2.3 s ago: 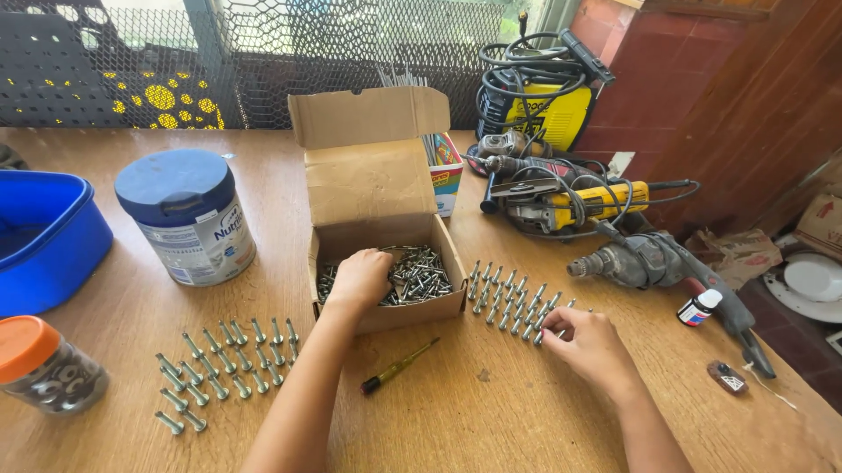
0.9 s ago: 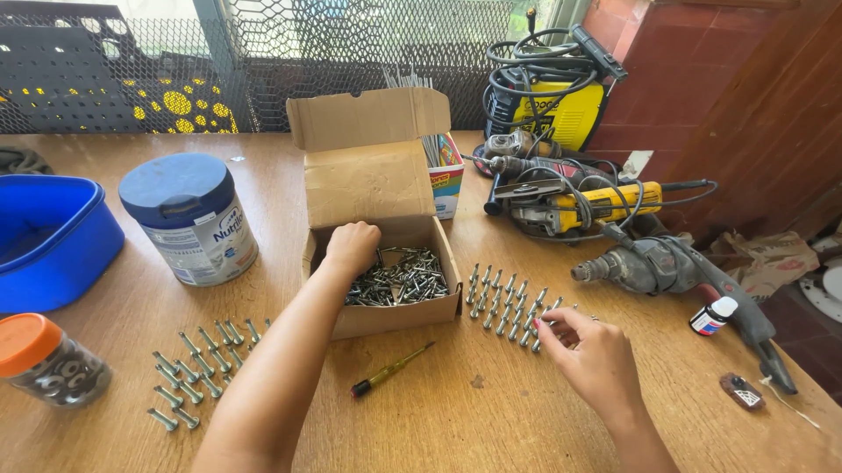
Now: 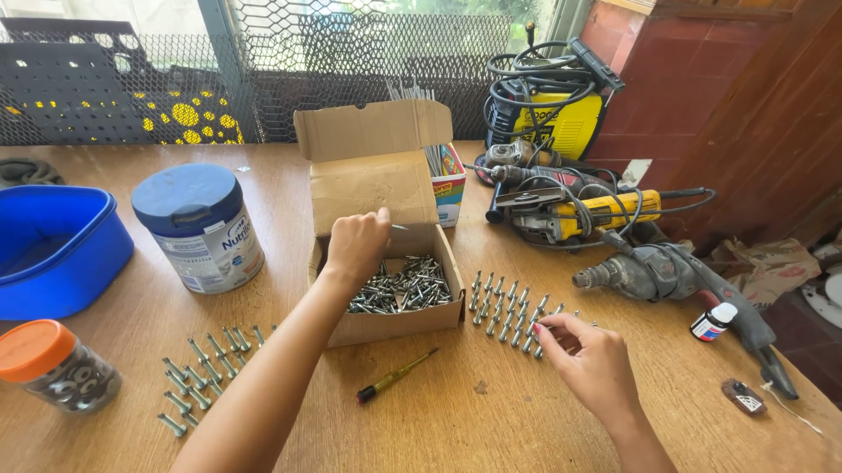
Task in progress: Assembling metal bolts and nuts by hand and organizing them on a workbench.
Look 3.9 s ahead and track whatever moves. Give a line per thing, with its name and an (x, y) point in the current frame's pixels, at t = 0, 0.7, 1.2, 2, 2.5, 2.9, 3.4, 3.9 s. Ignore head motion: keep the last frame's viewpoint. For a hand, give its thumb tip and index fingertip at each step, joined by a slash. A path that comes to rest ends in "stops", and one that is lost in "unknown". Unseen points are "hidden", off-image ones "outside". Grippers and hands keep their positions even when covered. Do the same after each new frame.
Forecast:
silver hex-head screw: (399, 227) (521, 310) (546, 327) (548, 357) (553, 363) stops
silver hex-head screw: hidden hidden hidden hidden hidden hidden (458, 292) (541, 345)
left hand: (384, 236)/(376, 234) (500, 308)/(489, 312) (509, 318)/(493, 325) (359, 289)/(363, 291) (360, 281)/(373, 284) (378, 261)/(381, 257) (460, 275)/(458, 265) (531, 344)/(537, 335)
right hand: (538, 335)/(537, 331) (547, 330)/(543, 311) (565, 335)/(559, 328) (556, 357)/(555, 360) (542, 344)/(551, 338) (547, 342)/(550, 331) (516, 350)/(514, 337) (538, 360)/(539, 333)

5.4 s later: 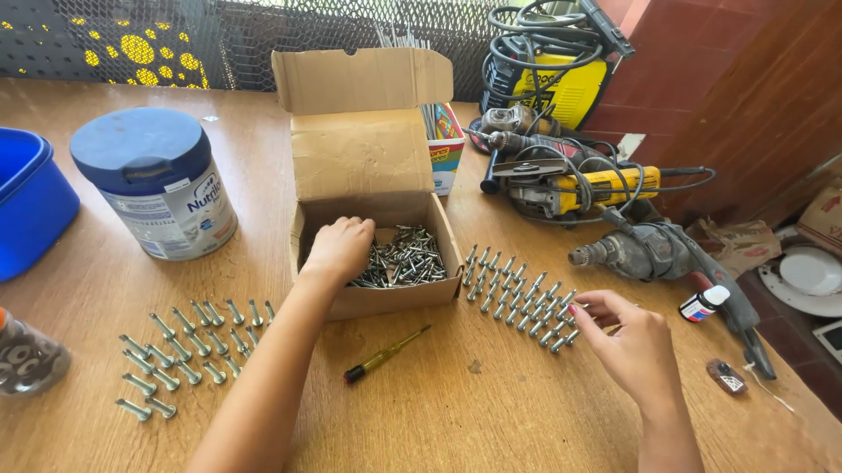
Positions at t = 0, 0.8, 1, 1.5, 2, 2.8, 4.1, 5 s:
silver hex-head screw: hidden hidden hidden (424, 217) (553, 305) (551, 344) (571, 358) (571, 358)
left hand: (349, 246)/(364, 240) (346, 234)/(350, 238) (341, 236)/(348, 238) (436, 224)/(431, 213) (560, 320)/(568, 295) (507, 257)/(507, 223) (432, 216)/(437, 209) (356, 239)/(363, 229)
right hand: (576, 314)/(572, 307) (568, 323)/(569, 313) (565, 324)/(564, 313) (573, 318)/(571, 305) (573, 329)/(559, 304) (569, 345)/(565, 331) (576, 336)/(579, 324) (563, 332)/(567, 318)

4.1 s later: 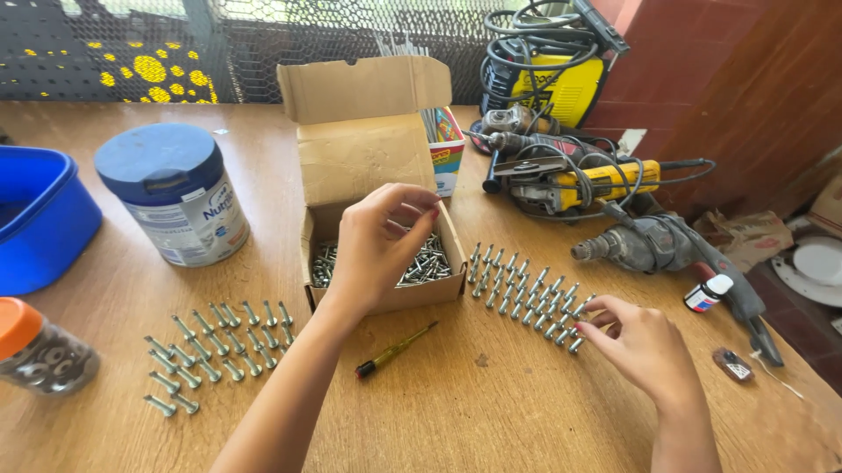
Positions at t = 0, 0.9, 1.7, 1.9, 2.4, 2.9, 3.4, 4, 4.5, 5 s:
silver hex-head screw: hidden hidden hidden hidden (376, 228) (513, 324) (530, 346) (514, 322) (483, 321) (477, 319)
left hand: (434, 215)/(438, 208) (363, 243)/(370, 233) (357, 241)/(363, 239) (355, 242)/(363, 239) (372, 232)/(359, 232) (509, 330)/(506, 325) (534, 356)/(534, 356) (470, 295)/(476, 291) (467, 313)/(476, 278) (464, 319)/(477, 285)
right hand: (580, 328)/(583, 317) (567, 325)/(571, 311) (562, 331)/(563, 318) (560, 332)/(561, 321) (563, 331)/(562, 318) (534, 342)/(524, 322) (537, 351)/(532, 334) (531, 325)/(529, 312) (496, 312)/(491, 304) (495, 304)/(482, 298)

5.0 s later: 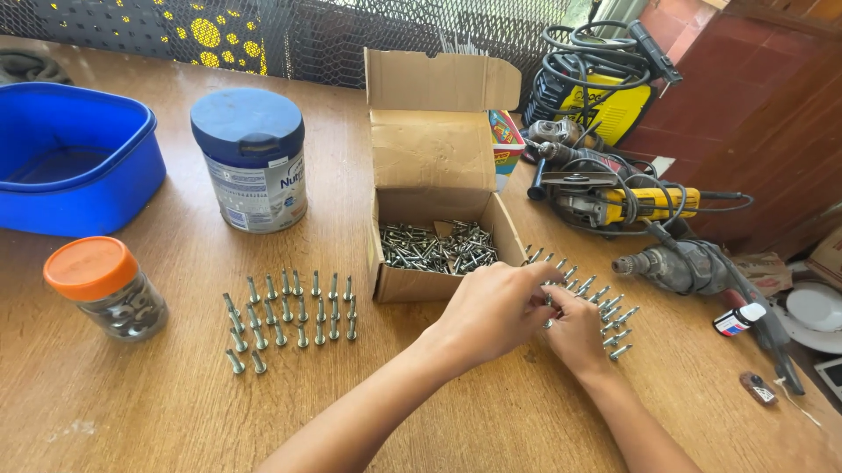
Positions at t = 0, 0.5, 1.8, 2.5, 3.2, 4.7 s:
silver hex-head screw: (554, 289) (548, 292) (545, 316) (546, 315) (546, 315) hidden
left hand: (540, 310)/(554, 280) (541, 316)/(554, 282) (513, 297)/(506, 286) (437, 235)/(432, 230) (412, 224)/(418, 226) (401, 224)/(409, 230)
right hand: (545, 303)/(532, 295) (557, 295)/(555, 287) (554, 314)/(548, 310) (558, 316)/(555, 306) (564, 325)/(559, 315) (558, 332)/(552, 319)

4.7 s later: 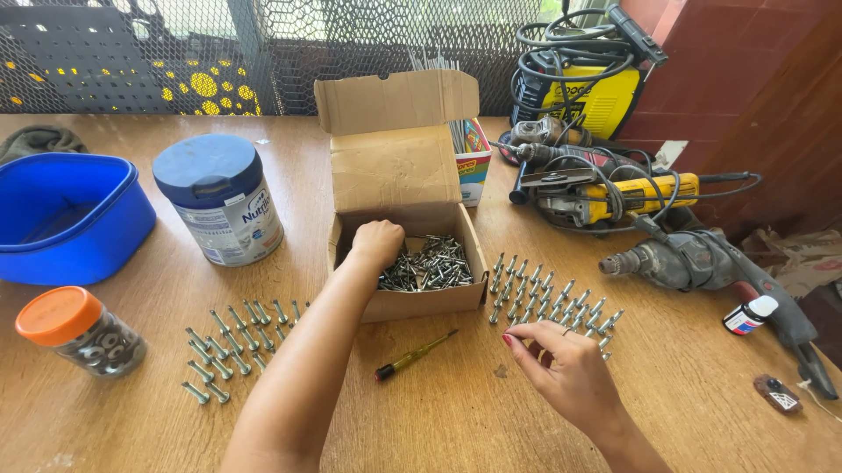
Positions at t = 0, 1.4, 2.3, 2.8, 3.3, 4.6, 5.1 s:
silver hex-head screw: hidden hidden hidden hidden (503, 333) (522, 340) (522, 340)
left hand: (381, 244)/(390, 249) (503, 343)/(504, 345) (485, 337)/(498, 330) (482, 334)/(509, 333) (482, 334)/(505, 331) (484, 314)/(488, 319) (483, 323)/(492, 312)
right hand: (510, 346)/(506, 333) (512, 344)/(508, 332) (525, 328)/(520, 325) (521, 324)/(521, 322) (510, 351)/(506, 340) (552, 316)/(550, 313) (538, 334)/(534, 333)

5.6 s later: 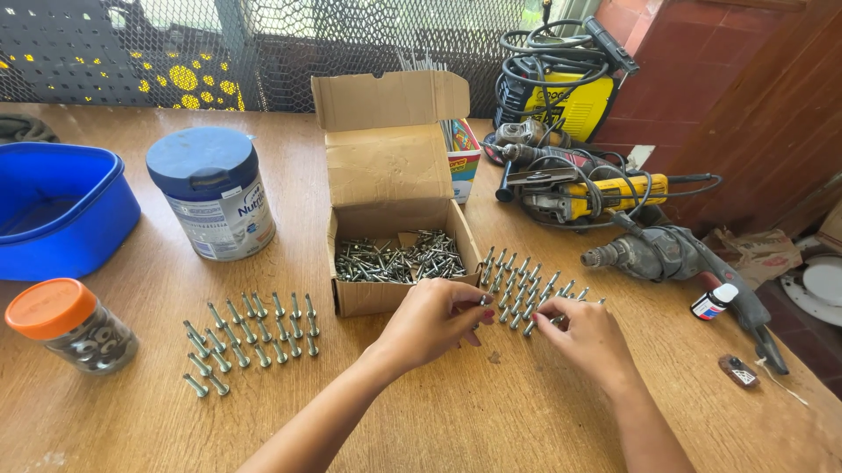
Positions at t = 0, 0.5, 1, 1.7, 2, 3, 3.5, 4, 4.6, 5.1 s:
silver hex-head screw: (484, 301) (500, 335) (521, 325) (539, 338) (543, 341) (543, 341) (543, 341) hidden hidden hidden
silver hex-head screw: hidden hidden hidden hidden hidden hidden (409, 235) (304, 308) (234, 394) (233, 392)
left hand: (484, 314)/(490, 304) (503, 350)/(507, 287) (491, 330)/(492, 300) (377, 252)/(388, 250) (359, 267)/(366, 264) (393, 248)/(381, 228) (418, 219)/(415, 219) (305, 299)/(310, 289) (233, 395)/(232, 383) (236, 382)/(233, 378)
right hand: (538, 320)/(537, 320) (509, 340)/(500, 337) (535, 324)/(533, 321) (544, 332)/(543, 336) (552, 327)/(553, 321) (559, 324)/(556, 317) (546, 328)/(544, 319) (517, 341)/(511, 332) stops

